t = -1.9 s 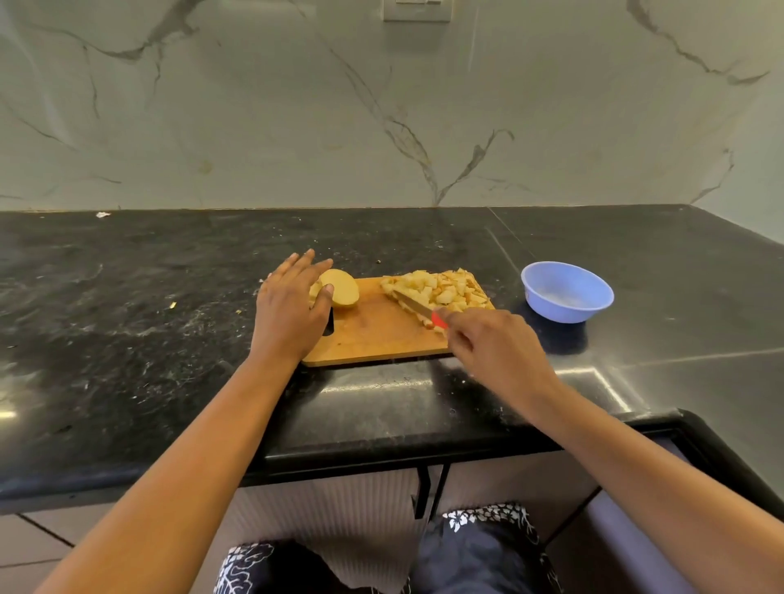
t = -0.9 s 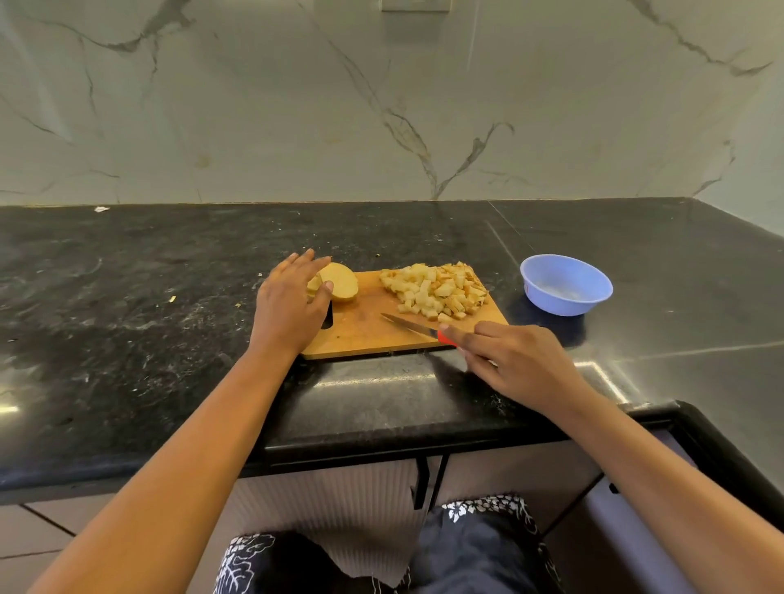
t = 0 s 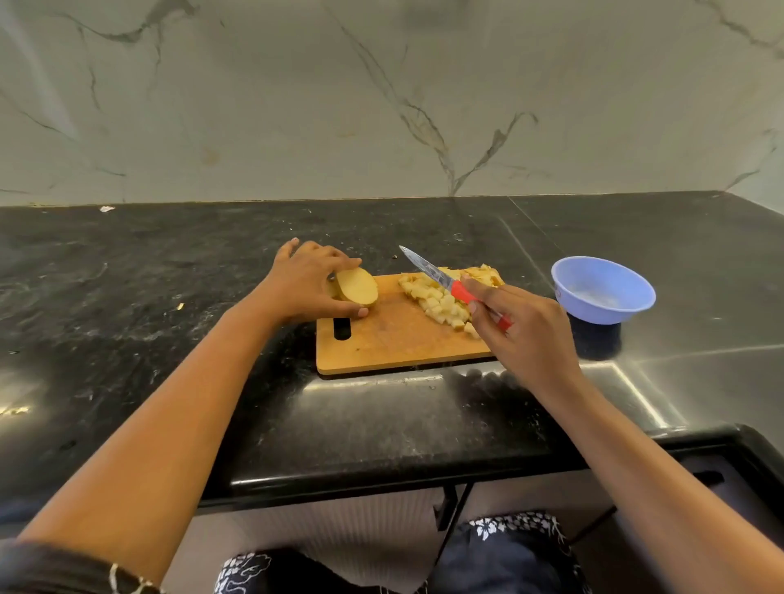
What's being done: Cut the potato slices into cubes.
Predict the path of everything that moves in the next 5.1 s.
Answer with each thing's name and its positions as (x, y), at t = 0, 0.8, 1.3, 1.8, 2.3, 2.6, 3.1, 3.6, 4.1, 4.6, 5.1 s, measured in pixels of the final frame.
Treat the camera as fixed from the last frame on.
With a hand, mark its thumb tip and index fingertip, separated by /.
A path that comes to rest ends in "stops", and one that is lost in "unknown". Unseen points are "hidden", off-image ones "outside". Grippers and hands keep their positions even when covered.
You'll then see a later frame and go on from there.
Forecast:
red-handled knife: (451, 285) (440, 290) (444, 290) (460, 293) (442, 321) (434, 319) (423, 322) (465, 336) (418, 316) (445, 360) (423, 323)
potato slice: (356, 285) (350, 283) (351, 274) (405, 333) (404, 325) stops
left hand: (366, 306)/(360, 251) (368, 305)/(365, 257) (369, 297)/(370, 229) (414, 357)/(419, 295) (413, 345)/(408, 306) (412, 338)/(409, 306) (409, 338)/(410, 306) (402, 340)/(399, 322) (394, 341)/(393, 322) (398, 335)/(397, 312) (394, 337)/(387, 334)
right hand: (475, 299)/(465, 275) (461, 306)/(453, 277) (465, 303)/(457, 278) (481, 311)/(475, 284) (462, 340)/(448, 317) (455, 333)/(438, 314) (439, 322)/(418, 301) (491, 369)/(469, 345) (435, 308)/(414, 303) (463, 365)/(437, 317) (442, 316)/(415, 301)

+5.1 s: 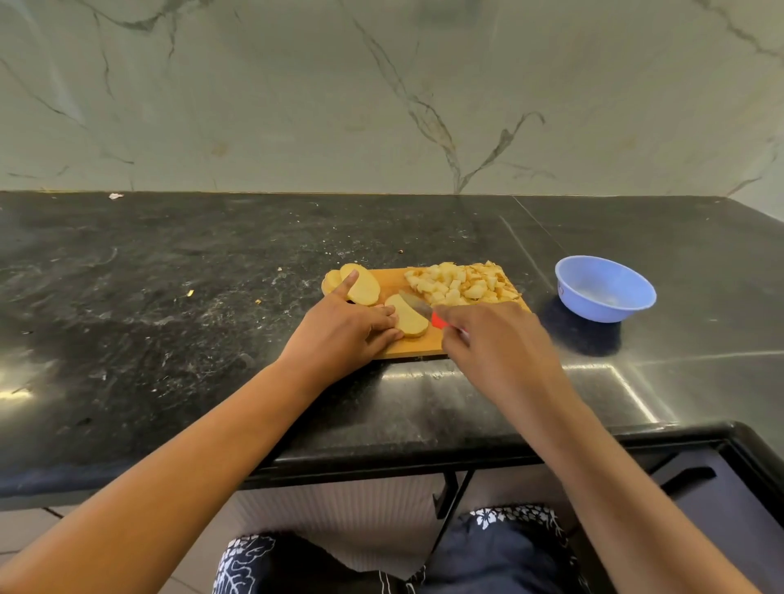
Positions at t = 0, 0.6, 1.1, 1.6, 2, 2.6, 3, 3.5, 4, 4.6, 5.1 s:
red-handled knife: (430, 315) (411, 311) (447, 366) (417, 320) (406, 318) (436, 372) (487, 321) (474, 294) (473, 295) (462, 302) (458, 341)
left hand: (401, 328)/(393, 326) (404, 325)/(392, 323) (404, 326)/(394, 314) (392, 336)/(390, 320) (392, 328)/(389, 319) (396, 328)/(392, 312) (395, 328)/(428, 289) (396, 326)/(432, 307) (405, 332)/(429, 309) (420, 340)/(402, 309) (378, 346)/(374, 317)
right hand: (449, 308)/(423, 294) (417, 307)/(409, 304) (462, 371)/(440, 322) (434, 319)/(412, 306) (416, 316)/(406, 313) (453, 388)/(434, 333) (509, 340)/(494, 310) (487, 314)/(482, 282) (487, 315)/(481, 288) (477, 325)/(472, 294) (474, 365)/(468, 337)

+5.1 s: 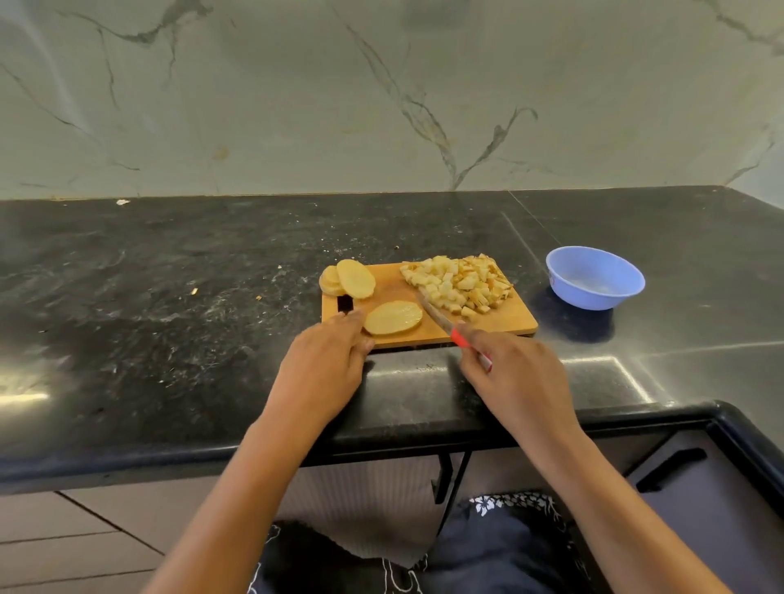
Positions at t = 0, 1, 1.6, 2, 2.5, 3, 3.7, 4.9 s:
red-handled knife: (450, 329) (439, 319) (438, 314) (428, 319) (426, 325) (420, 314) (426, 311) (415, 319)
potato slice: (393, 317) (404, 309) (406, 307) (406, 308) (407, 307) (408, 306) (402, 308) (400, 312)
left hand: (371, 335)/(368, 309) (415, 317)/(402, 282) (411, 317)/(399, 279) (411, 329)/(399, 287) (407, 325)/(399, 286) (406, 324)/(399, 286) (402, 325)/(393, 287) (404, 327)/(391, 287)
right hand: (465, 353)/(458, 326) (450, 338)/(445, 312) (451, 334)/(443, 307) (439, 341)/(431, 311) (448, 369)/(438, 321) (440, 359)/(433, 313) (442, 336)/(437, 309) (425, 337)/(417, 310)

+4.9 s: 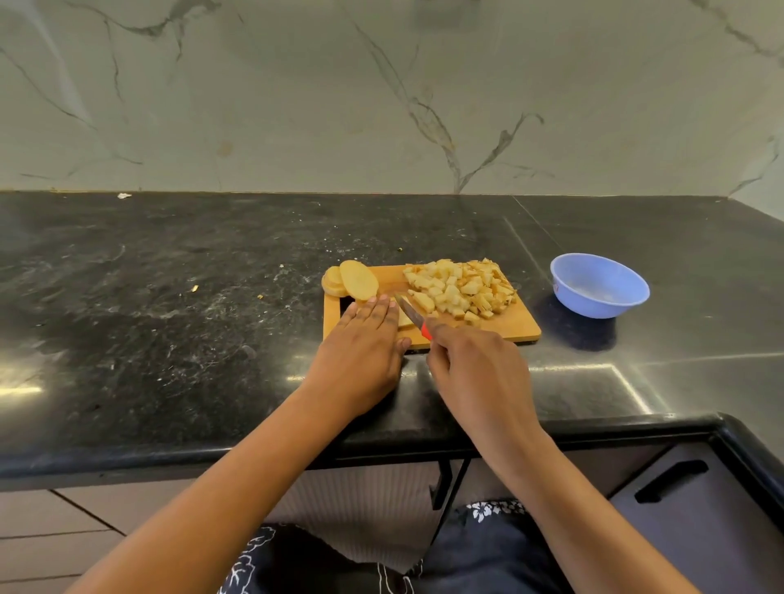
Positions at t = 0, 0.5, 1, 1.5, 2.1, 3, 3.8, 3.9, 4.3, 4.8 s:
red-handled knife: (419, 322) (417, 317) (424, 339) (433, 303) (402, 316) (412, 310) (390, 317) (395, 326) (393, 318) (414, 332)
potato slice: (403, 315) (403, 313) (405, 311) (399, 313) (395, 315) (390, 314) (384, 312) (385, 312) (384, 312) (379, 317)
left hand: (407, 330)/(395, 289) (405, 328)/(396, 289) (401, 326)/(396, 289) (398, 328)/(391, 290) (396, 327)/(389, 290) (393, 318)/(390, 300) (381, 316)/(379, 317) (382, 315)/(380, 316) (381, 317)/(376, 322) (377, 316)/(372, 312)
right hand: (428, 341)/(420, 314) (427, 335)/(417, 305) (460, 431)/(444, 366) (444, 331)/(439, 299) (408, 320)/(401, 287) (426, 337)/(422, 297) (403, 340)/(394, 306) (409, 346)/(398, 300) (403, 334)/(396, 290) (429, 358)/(421, 306)

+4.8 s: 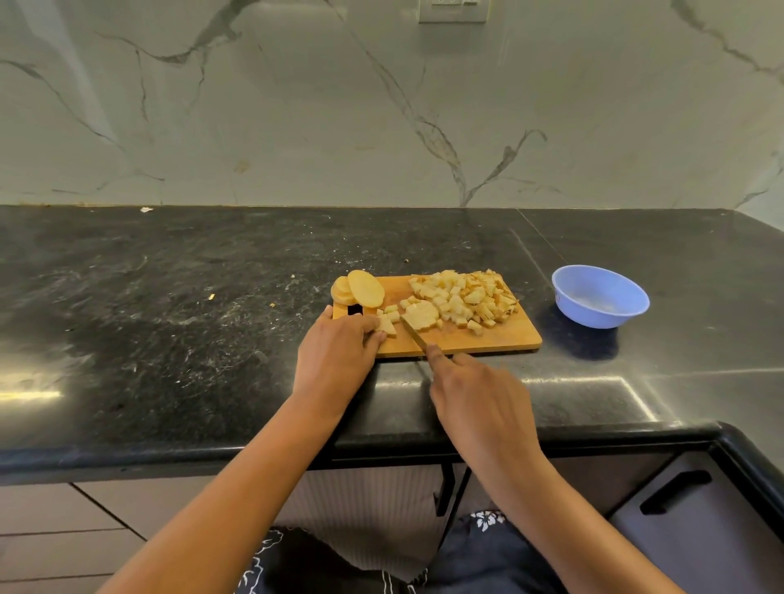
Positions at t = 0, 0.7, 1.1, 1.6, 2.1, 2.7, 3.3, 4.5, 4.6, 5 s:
red-handled knife: (418, 339) (405, 327) (401, 337) (399, 344) (427, 340) (438, 332) (453, 328) (541, 295) (543, 291) (555, 287)
left hand: (383, 324)/(378, 320) (382, 322)/(373, 306) (377, 320)/(375, 308) (380, 320)/(377, 308) (396, 318)/(391, 319) (359, 310)/(362, 288) (369, 334)/(373, 316) (451, 297)/(452, 267) (456, 296)/(457, 269) (476, 286)/(478, 266)
right hand: (432, 365)/(424, 315) (416, 374)/(418, 337) (409, 360)/(404, 328) (408, 366)/(403, 320) (450, 395)/(429, 339) (442, 380)/(436, 336) (452, 380)/(447, 327) (555, 305)/(533, 312) (557, 299)/(531, 310) (563, 293)/(545, 305)

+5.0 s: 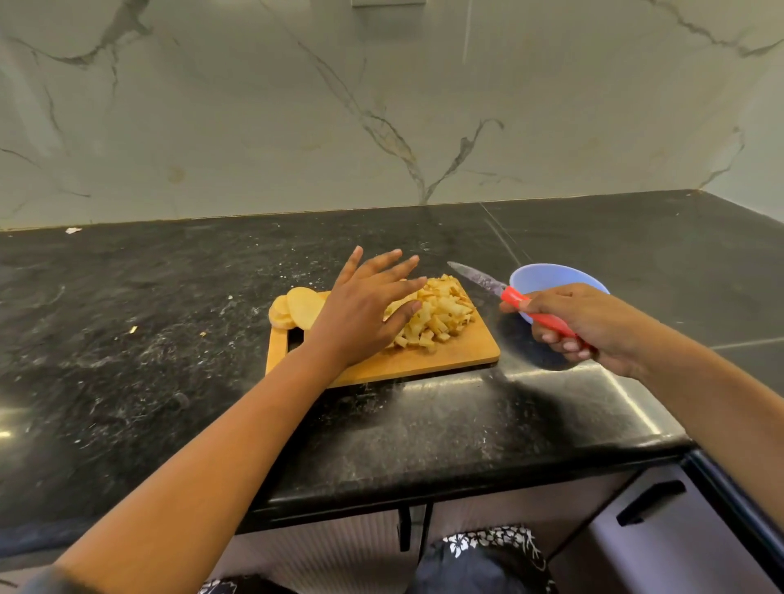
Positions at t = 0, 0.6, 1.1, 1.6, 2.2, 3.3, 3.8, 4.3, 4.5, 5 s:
red-handled knife: (508, 294) (542, 277) (520, 291) (411, 342) (388, 319) (416, 338) (481, 300) (438, 348) (457, 331) (498, 311)
left hand: (421, 299)/(426, 275) (458, 292)/(459, 279) (435, 278)/(444, 261) (292, 294)/(297, 274) (304, 311)/(309, 299) (362, 356)/(377, 327) (404, 330)/(408, 313) (354, 352)/(364, 334) (368, 351)/(377, 329) (392, 333)/(397, 295)
right hand: (517, 301)/(499, 314) (549, 289)/(529, 303) (533, 306)/(514, 316) (433, 362)/(418, 332) (410, 351)/(392, 298) (443, 367)/(425, 336) (497, 301)/(489, 283) (481, 372)/(451, 343) (481, 344)/(459, 321) (513, 314)/(495, 314)

